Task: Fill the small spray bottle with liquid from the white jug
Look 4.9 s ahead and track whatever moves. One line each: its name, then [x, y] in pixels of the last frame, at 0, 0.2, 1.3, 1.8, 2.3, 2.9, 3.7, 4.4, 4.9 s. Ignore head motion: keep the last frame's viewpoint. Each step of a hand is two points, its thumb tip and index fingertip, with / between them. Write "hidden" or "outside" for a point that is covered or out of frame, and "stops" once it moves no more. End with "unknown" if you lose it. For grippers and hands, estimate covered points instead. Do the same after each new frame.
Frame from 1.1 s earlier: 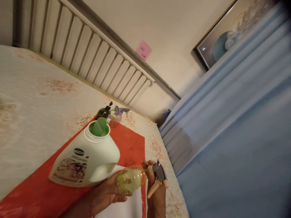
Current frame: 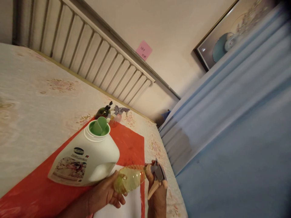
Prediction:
grey and peach spray trigger head: [155, 172] [155, 172] [156, 172] [157, 172] [168, 171] [187, 174] [195, 159] [130, 151] [127, 154]
left hand: [119, 170]/[128, 180] [119, 169]/[128, 175] [119, 169]/[128, 177] [121, 176]/[128, 177] [120, 176]/[126, 179] [120, 176]/[126, 178] [120, 178]/[127, 178] stops

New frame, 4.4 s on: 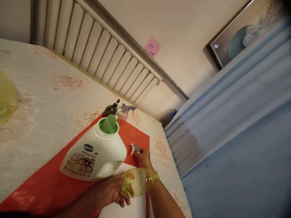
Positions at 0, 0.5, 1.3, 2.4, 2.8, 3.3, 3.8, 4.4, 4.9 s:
small translucent yellow bottle: [138, 182] [138, 180] [138, 178] [131, 188] [133, 195] [133, 196] [135, 195] [137, 195] [135, 192]
left hand: [126, 178]/[136, 176] [126, 177]/[135, 176] [127, 176]/[136, 176] [133, 202]/[128, 174] [137, 207]/[132, 180] [138, 206]/[133, 182] [144, 208]/[138, 183] [141, 211]/[135, 184] [133, 208]/[131, 178]

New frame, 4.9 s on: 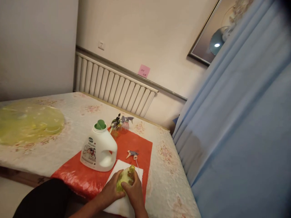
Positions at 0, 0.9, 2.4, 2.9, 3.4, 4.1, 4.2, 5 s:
left hand: [125, 191]/[125, 170] [130, 185]/[127, 169] [126, 192]/[125, 171] stops

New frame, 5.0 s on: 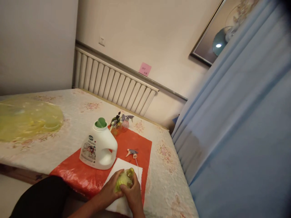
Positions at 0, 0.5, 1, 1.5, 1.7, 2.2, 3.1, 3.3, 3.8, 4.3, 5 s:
small translucent yellow bottle: [124, 180] [124, 180] [124, 180] [125, 180] [125, 180] [125, 180] [116, 185] [105, 192] [85, 196] [71, 203] [86, 174]
white jug with green spout: [99, 147] [99, 147] [99, 147] [99, 147] [99, 147] [99, 147] [99, 147] [99, 147] [97, 149] [91, 145] [125, 160]
left hand: [124, 191]/[124, 170] [124, 191]/[124, 170] [124, 191]/[124, 170] [124, 191]/[124, 170] [124, 191]/[124, 170] [124, 190]/[124, 170] [115, 195]/[115, 172] [104, 203]/[106, 177] [80, 213]/[89, 183] outside/[74, 189] [88, 181]/[87, 164]
right hand: [124, 187]/[130, 169] [124, 187]/[130, 169] [124, 187]/[129, 169] [124, 188]/[130, 169] [124, 187]/[130, 169] [124, 187]/[130, 170] [128, 171]/[131, 163] [119, 162]/[123, 154] [105, 151]/[108, 148] [99, 143]/[102, 142] [132, 157]/[136, 155]

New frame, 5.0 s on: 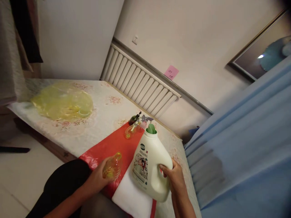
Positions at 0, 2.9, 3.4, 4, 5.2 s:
small translucent yellow bottle: [112, 167] [130, 152] stops
white jug with green spout: [151, 166] [156, 173] stops
left hand: [114, 175]/[113, 157] [127, 160]/[133, 148] stops
right hand: [159, 165]/[162, 163] [160, 171]/[160, 160] [160, 170]/[161, 159] stops

